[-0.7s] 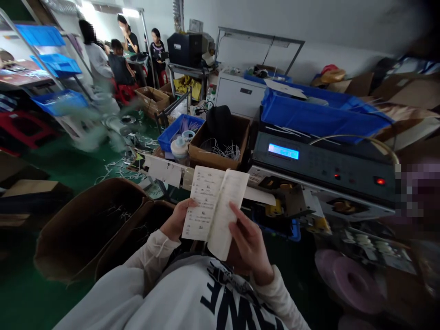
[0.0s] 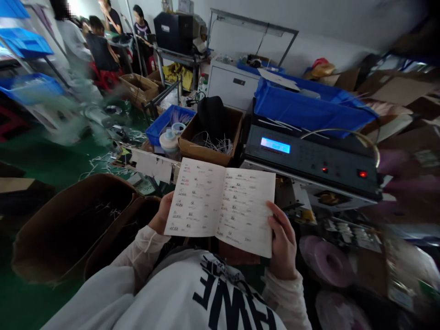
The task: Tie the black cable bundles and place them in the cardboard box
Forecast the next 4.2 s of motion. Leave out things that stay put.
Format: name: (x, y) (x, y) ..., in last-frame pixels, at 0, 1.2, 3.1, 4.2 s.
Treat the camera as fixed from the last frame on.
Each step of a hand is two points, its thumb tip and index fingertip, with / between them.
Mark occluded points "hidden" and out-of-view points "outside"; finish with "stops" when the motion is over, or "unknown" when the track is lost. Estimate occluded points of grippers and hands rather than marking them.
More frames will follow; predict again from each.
white handwritten notebook: (221, 205) (215, 208) (219, 206) (211, 207)
left hand: (183, 194)/(186, 194) (189, 204)/(196, 202) (178, 192)/(179, 193) (182, 191)/(192, 196)
right hand: (270, 217)/(268, 205) (233, 221)/(244, 198) (264, 219)/(266, 204) (226, 225)/(236, 198)

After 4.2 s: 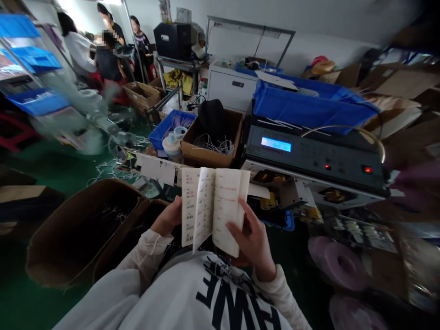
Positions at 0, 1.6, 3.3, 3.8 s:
right hand: (229, 224)/(238, 198) (262, 222)/(265, 205) (254, 214)/(268, 197) (233, 208)/(231, 197)

